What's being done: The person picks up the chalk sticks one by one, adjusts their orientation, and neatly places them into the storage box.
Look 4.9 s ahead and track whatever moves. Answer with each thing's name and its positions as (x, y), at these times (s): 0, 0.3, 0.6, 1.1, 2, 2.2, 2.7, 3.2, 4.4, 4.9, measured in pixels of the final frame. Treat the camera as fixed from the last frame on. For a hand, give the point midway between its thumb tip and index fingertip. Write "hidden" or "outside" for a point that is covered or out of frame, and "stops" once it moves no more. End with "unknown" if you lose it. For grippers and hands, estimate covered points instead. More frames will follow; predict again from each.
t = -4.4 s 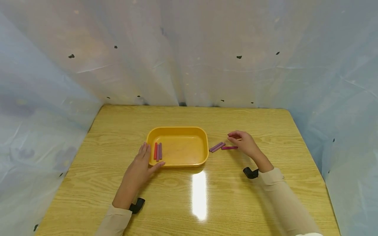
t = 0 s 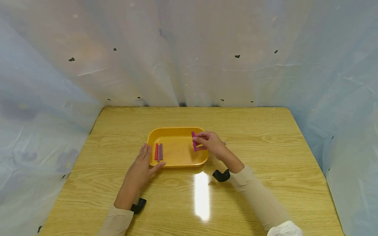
magenta chalk stick: (194, 142) (189, 142) (184, 142) (177, 144) (167, 148) (166, 148) (165, 150) stops
right hand: (192, 139) (186, 139) (182, 140) (174, 141) (163, 145) stops

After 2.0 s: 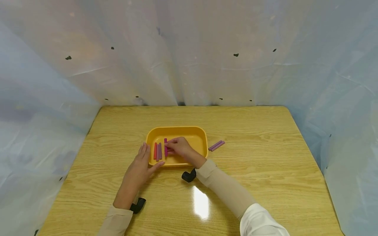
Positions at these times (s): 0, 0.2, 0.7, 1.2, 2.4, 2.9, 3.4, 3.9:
right hand: (162, 145) (161, 145) (160, 146) (160, 147) (160, 147) (161, 146) (162, 141) (175, 135)

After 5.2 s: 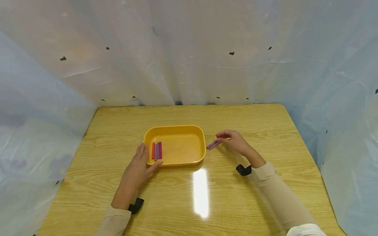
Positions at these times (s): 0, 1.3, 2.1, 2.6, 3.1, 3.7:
right hand: (215, 138) (212, 150) (212, 150) (214, 142) (217, 138) (211, 137)

